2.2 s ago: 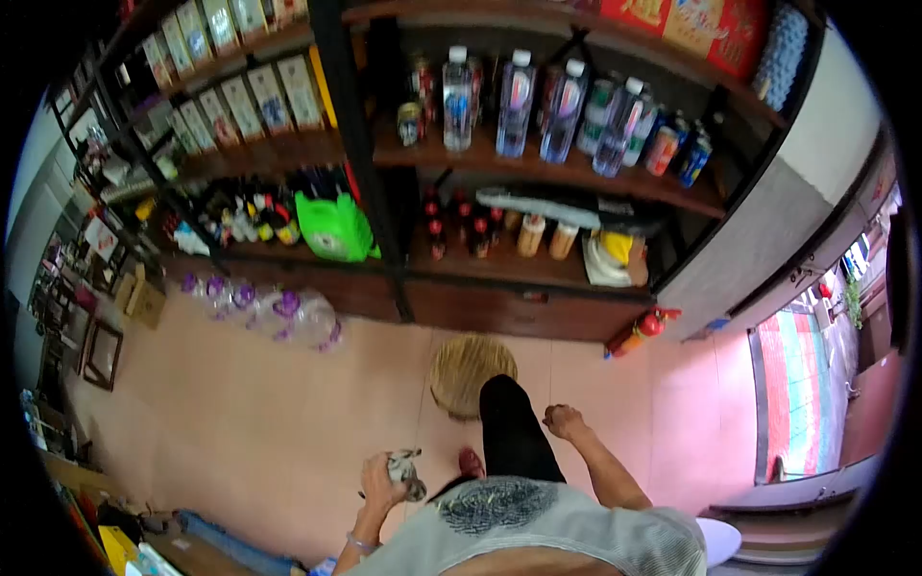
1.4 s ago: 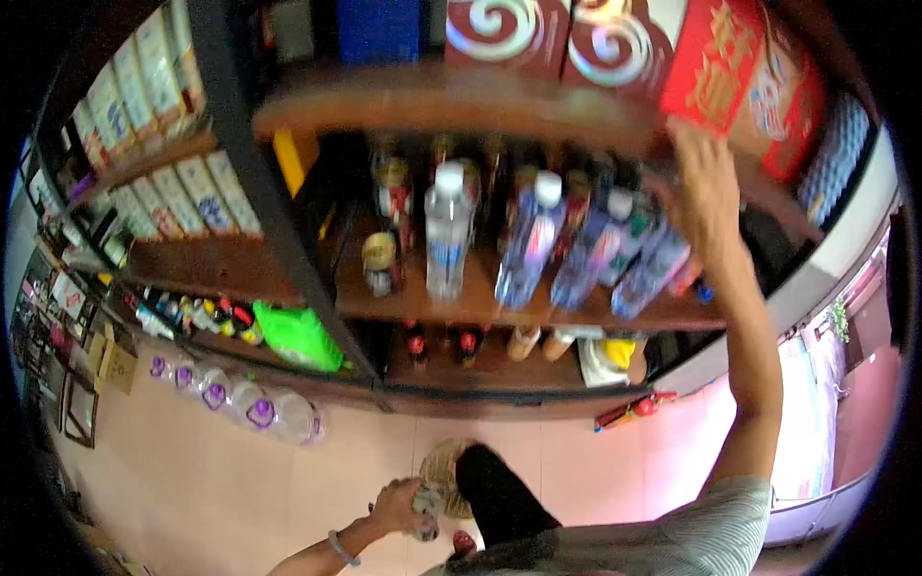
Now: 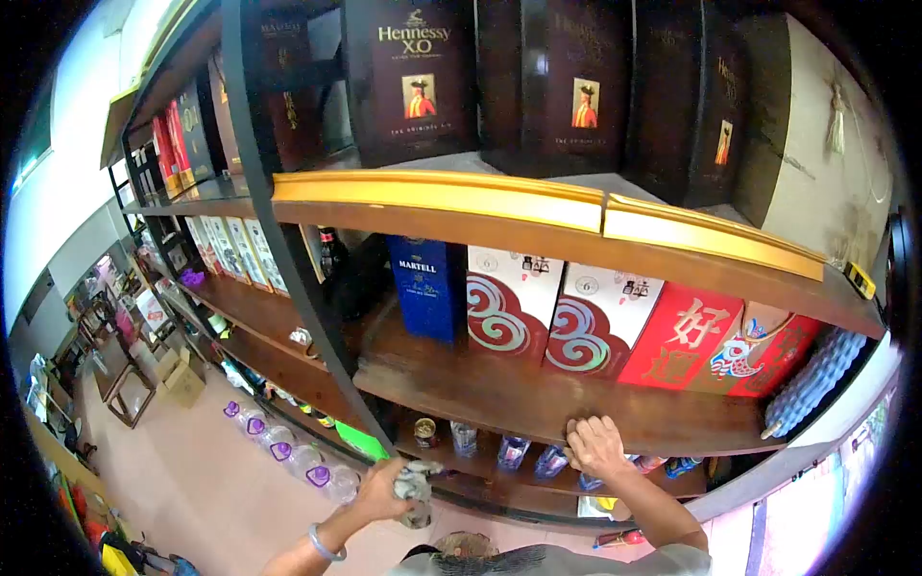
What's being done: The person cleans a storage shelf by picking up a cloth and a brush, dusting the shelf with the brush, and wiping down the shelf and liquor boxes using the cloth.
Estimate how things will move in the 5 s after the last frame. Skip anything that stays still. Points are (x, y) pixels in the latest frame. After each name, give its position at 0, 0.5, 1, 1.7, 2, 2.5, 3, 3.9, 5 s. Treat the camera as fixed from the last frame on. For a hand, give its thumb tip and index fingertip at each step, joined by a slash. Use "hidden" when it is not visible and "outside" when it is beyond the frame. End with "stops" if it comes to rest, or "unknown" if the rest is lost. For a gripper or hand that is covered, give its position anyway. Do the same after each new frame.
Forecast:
grey checked cloth: (415, 491) (485, 486) (536, 457) (645, 501) (685, 446) (758, 376) (763, 435) (686, 478) (590, 511)
long gold trim strip: (439, 194) (439, 194) (439, 194) (443, 180) (448, 176) (469, 201) (441, 435) (530, 387) (531, 388)
short gold trim strip: (717, 235) (717, 235) (717, 235) (717, 235) (717, 235) (698, 213) (694, 323) (670, 426) (684, 436)
left hand: (417, 500)/(410, 468) (478, 496)/(486, 456) (541, 494)/(544, 420) (464, 193)/(459, 173) (466, 177)/(462, 164) (480, 225)/(488, 195) (455, 459)/(474, 440) (563, 398)/(566, 385) (554, 464)/(559, 456)
right hand: (570, 449)/(572, 434) (564, 452)/(573, 431) (523, 498)/(552, 454) (712, 494)/(693, 477) (736, 387)/(756, 360) (747, 239)/(752, 224) (820, 368)/(825, 339) (699, 430)/(710, 429) (626, 556)/(659, 535)

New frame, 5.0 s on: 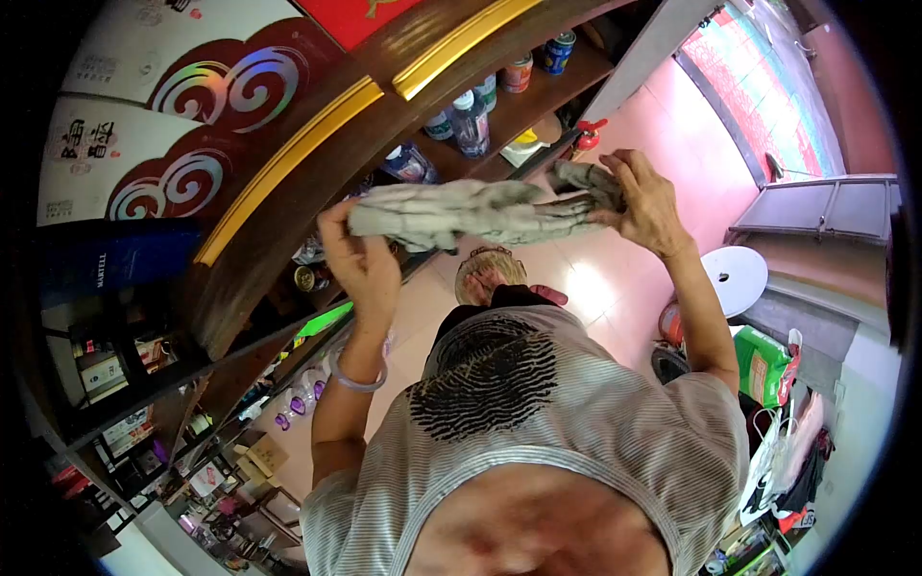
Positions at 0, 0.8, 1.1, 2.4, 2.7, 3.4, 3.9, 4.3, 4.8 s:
grey checked cloth: (483, 212) (518, 200) (521, 195) (510, 236) (549, 245) (764, 194) (797, 106) (801, 134) hidden
left hand: (370, 217)/(362, 204) (414, 205)/(441, 214) (435, 197)/(466, 211) (473, 174)/(514, 172) (458, 178)/(487, 184) (270, 355)/(246, 328) unknown
right hand: (592, 212)/(608, 161) (659, 131)/(646, 132) (620, 126)/(618, 131) (554, 237)/(546, 231) (576, 211)/(563, 192) (778, 171)/(766, 61) unknown

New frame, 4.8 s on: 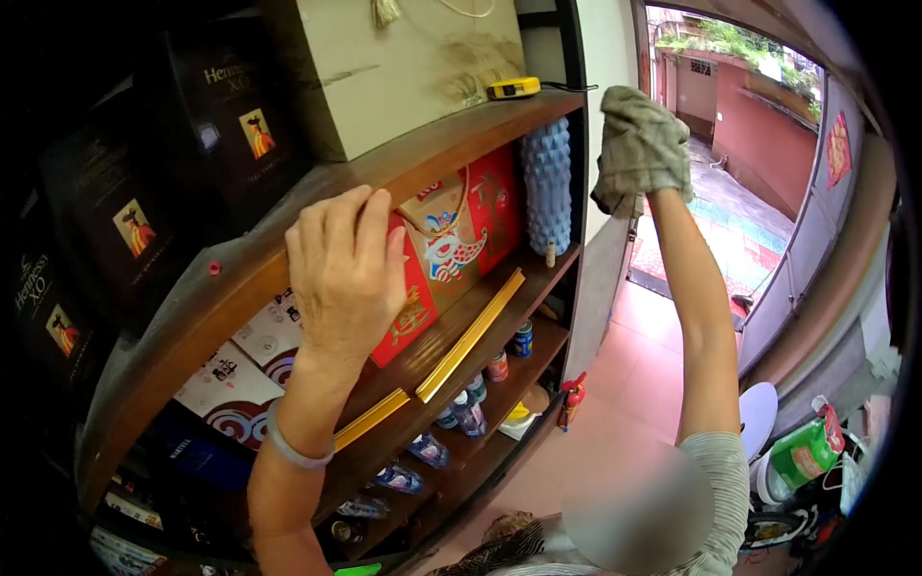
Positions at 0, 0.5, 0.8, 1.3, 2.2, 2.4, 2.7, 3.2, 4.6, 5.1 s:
grey checked cloth: (641, 148) (603, 118) (597, 83) (577, 8) (618, 344) (612, 390) (568, 441) (571, 441) (652, 473) (650, 484)
yellow tape measure: (513, 89) (513, 89) (513, 89) (504, 64) (553, 416) (514, 401) (520, 432) (525, 426) (497, 260) (498, 262)
left hand: (396, 238)/(386, 199) (395, 215)/(381, 178) (398, 214)/(382, 178) (397, 224)/(380, 187) (540, 421)/(540, 412) (502, 409)/(505, 405) (528, 447)/(523, 430) (512, 436)/(512, 422) (504, 266)/(490, 258) (496, 262)/(489, 249)
right hand: (612, 102)/(616, 83) (571, 84)/(573, 76) (559, 59)/(570, 47) outside (567, 313)/(564, 304) (565, 354)/(560, 348) (536, 444)/(532, 414) (539, 430)/(551, 397) (666, 438)/(652, 454) (664, 446)/(649, 465)

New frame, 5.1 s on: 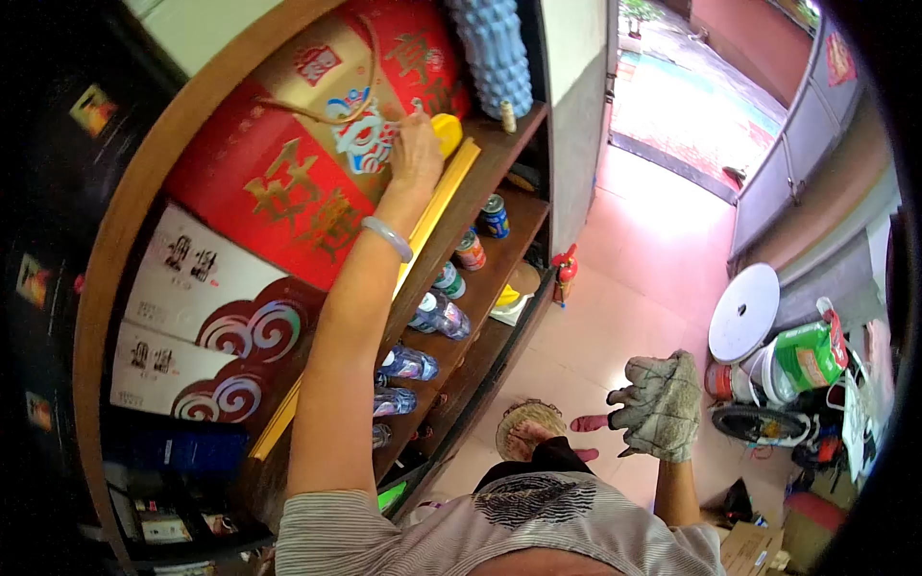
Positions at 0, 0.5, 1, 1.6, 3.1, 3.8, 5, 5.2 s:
grey checked cloth: (658, 406) (635, 360) (646, 101) outside (142, 161) (144, 163) (155, 195) (156, 194)
yellow tape measure: (445, 135) (456, 119) stops
left hand: (436, 136)/(425, 122) (425, 301)/(407, 291) unknown
right hand: (674, 358)/(657, 382) (638, 317)/(625, 319) (613, 58)/outside outside (143, 173)/(111, 149) (94, 183)/(77, 166) (97, 226)/(79, 203) (98, 229)/(80, 206)

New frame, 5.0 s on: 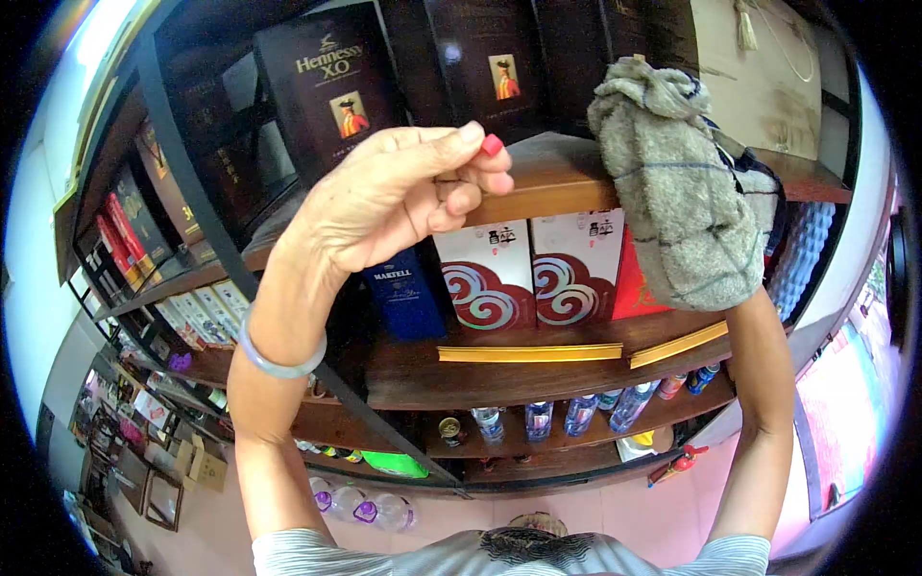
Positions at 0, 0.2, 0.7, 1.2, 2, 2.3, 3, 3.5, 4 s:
grey checked cloth: (677, 187) (678, 187) (669, 192) (679, 194) (694, 197) (684, 195) (466, 229) (303, 262) (284, 259)
small red cap: (491, 144) (479, 155) (521, 308) hidden hidden (655, 328) hidden hidden hidden
left hand: (465, 123)/(496, 153) (454, 135)/(485, 165) (510, 305)/(509, 295) unknown
right hand: (617, 142)/(611, 112) (616, 144)/(610, 114) (616, 161)/(612, 131) unknown

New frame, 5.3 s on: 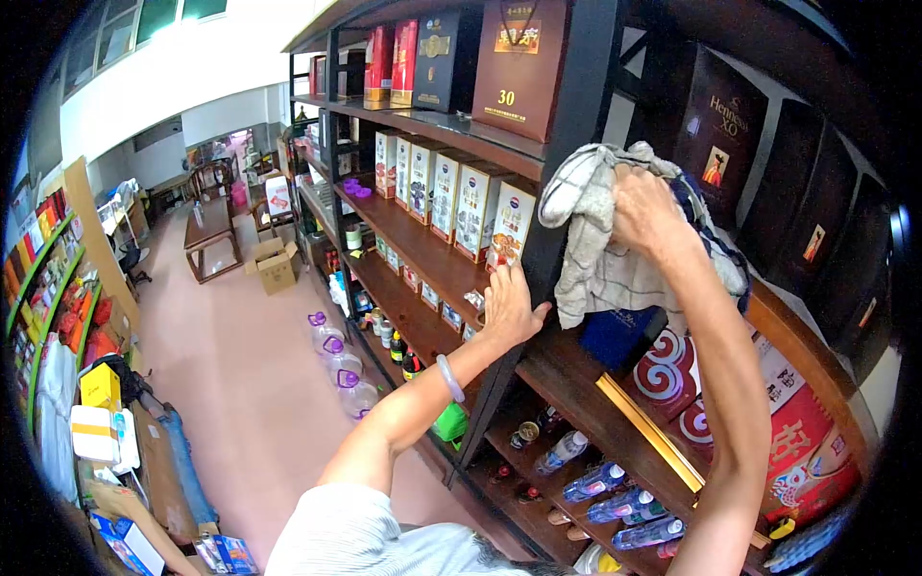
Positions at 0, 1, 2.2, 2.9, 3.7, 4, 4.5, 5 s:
grey checked cloth: (619, 230) (755, 331) hidden outside outside outside outside (663, 570)
dark Hennessy XO box: (716, 141) (716, 141) (704, 141) (702, 125) (668, 284) (649, 401) (674, 515) (705, 525)
left hand: (543, 307)/(516, 263) (543, 302)/(516, 262) (712, 150)/(644, 98) (709, 127)/(685, 115) (621, 331)/(630, 288) (598, 432)/(615, 410) (650, 524)/(675, 479) (640, 548)/(672, 479)
right hand: (612, 201)/(617, 191) (771, 311)/(775, 310) unknown

